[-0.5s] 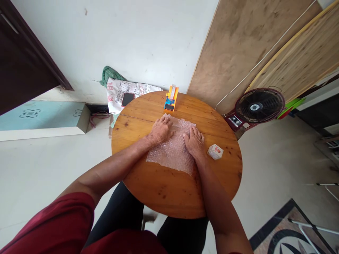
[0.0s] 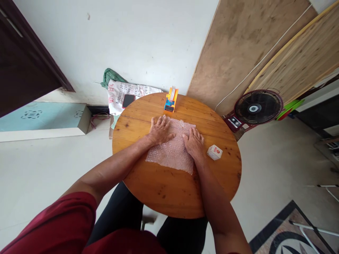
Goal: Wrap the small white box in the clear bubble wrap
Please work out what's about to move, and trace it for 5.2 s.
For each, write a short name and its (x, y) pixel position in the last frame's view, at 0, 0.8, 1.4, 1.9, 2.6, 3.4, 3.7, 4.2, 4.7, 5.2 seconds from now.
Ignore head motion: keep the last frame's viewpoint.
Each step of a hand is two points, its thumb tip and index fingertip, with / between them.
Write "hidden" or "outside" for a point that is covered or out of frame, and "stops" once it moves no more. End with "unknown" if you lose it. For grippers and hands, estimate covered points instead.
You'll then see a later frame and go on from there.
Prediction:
left hand: (175, 134)/(171, 122) (175, 134)/(169, 122) (177, 142)/(175, 126) (177, 144)/(175, 126) (177, 144)/(177, 130) (179, 156)/(183, 138) (179, 156)/(183, 138) (179, 156)/(183, 138) (181, 146)/(181, 136) (180, 156)/(184, 141)
right hand: (185, 134)/(191, 129) (186, 134)/(191, 129) (187, 135)/(192, 129) (187, 135)/(192, 129) (186, 135)/(192, 130) (188, 136)/(185, 130) (190, 138)/(186, 134) (190, 138)/(186, 135) (189, 140)/(189, 136) (200, 138)/(199, 133)

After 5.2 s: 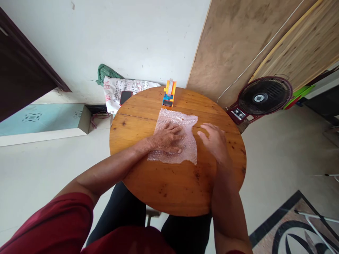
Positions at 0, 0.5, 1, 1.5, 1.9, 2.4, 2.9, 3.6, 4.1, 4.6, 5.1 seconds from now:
small white box: (217, 146) (216, 145) (178, 151) (190, 141) (189, 136) (182, 138) (178, 136) stops
left hand: (180, 153)/(185, 137) (180, 152)/(183, 138) (179, 147)/(186, 134) (177, 149)/(186, 129) (176, 152)/(187, 127) (172, 133)/(180, 121) (173, 131)/(182, 122) (175, 131)/(181, 130) (173, 131)/(182, 131) (171, 130)/(179, 131) (174, 129)/(178, 129)
right hand: (201, 133)/(200, 128) (214, 146)/(215, 137) (178, 152)/(170, 138) (189, 135)/(187, 135) (189, 131)/(189, 128) (180, 143)/(181, 129) (179, 143)/(178, 130) (181, 143)/(178, 131) (183, 144)/(181, 137) (191, 134)/(186, 140) (190, 135)/(187, 128)

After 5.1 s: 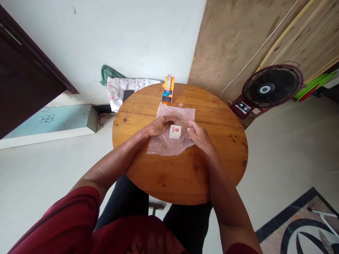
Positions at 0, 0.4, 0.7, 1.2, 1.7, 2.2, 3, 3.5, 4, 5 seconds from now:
left hand: (173, 124)/(178, 124) (161, 140)/(166, 131) (158, 144)/(164, 135) (161, 137)/(168, 130) (173, 138)/(177, 124) (176, 138)/(179, 127) (174, 138)/(178, 127) (165, 155)/(173, 143) (171, 142)/(171, 143) (173, 131)/(173, 131)
right hand: (189, 130)/(186, 122) (188, 134)/(186, 128) (190, 136)/(188, 131) (191, 130)/(190, 126) (187, 133)/(184, 125) (188, 133)/(181, 128) (189, 132)/(183, 124) (189, 130)/(183, 124) (189, 129)/(183, 123) (182, 137)/(178, 126)

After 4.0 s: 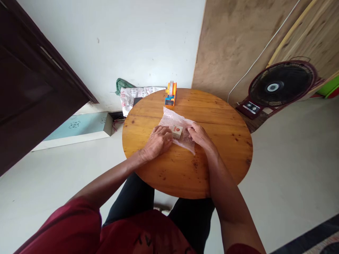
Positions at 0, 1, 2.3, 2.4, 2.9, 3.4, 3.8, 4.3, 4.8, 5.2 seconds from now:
left hand: (171, 139)/(172, 140) (173, 130)/(173, 130) (173, 130)/(172, 131) (175, 129)/(174, 129) (177, 128)/(174, 128) (175, 132)/(174, 132) (176, 132)/(174, 130) (176, 132)/(175, 129) (175, 132)/(174, 129) (166, 128)/(165, 128)
right hand: (189, 128)/(184, 123) (181, 135)/(178, 126) (183, 129)/(180, 124) (185, 127)/(181, 124) (184, 127)/(184, 129) (184, 132)/(186, 135) (185, 132)/(187, 135) (180, 132)/(180, 128) (181, 131)/(176, 134) (182, 132)/(174, 133)

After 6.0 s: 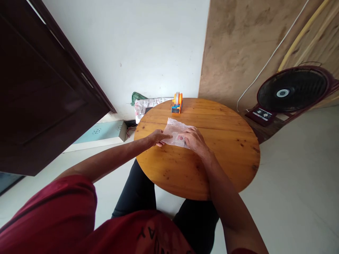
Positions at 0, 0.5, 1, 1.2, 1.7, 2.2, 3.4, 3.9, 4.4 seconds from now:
clear bubble wrap sheet: (179, 134) (179, 134) (180, 133) (181, 133) (184, 132) (185, 131) (189, 135) stops
left hand: (175, 138)/(168, 137) (174, 139)/(173, 138) (177, 137)/(176, 137) (177, 137)/(176, 135) (180, 135)/(178, 134) (178, 138)/(181, 140) (179, 141)/(183, 139) stops
right hand: (185, 136)/(178, 136) (185, 136)/(178, 138) (185, 137)/(179, 139) (184, 137)/(178, 139) (183, 137)/(179, 139) (186, 136)/(183, 137) (194, 130)/(192, 132) (192, 137)/(194, 139) (187, 138)/(191, 142)

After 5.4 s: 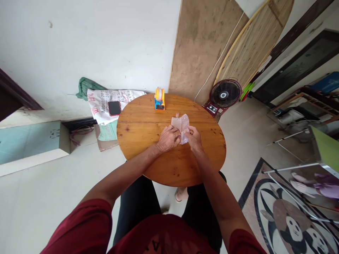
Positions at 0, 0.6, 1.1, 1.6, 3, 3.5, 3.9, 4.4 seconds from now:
left hand: (178, 139)/(180, 137) (178, 137)/(180, 137) (174, 135)/(177, 131) (181, 136)/(176, 132) stops
right hand: (184, 131)/(187, 127) (184, 132)/(185, 125) (183, 139)/(181, 126) (183, 139)/(181, 121) (180, 143)/(173, 127) (180, 139)/(172, 128) (182, 138)/(174, 130) (184, 137)/(180, 137)

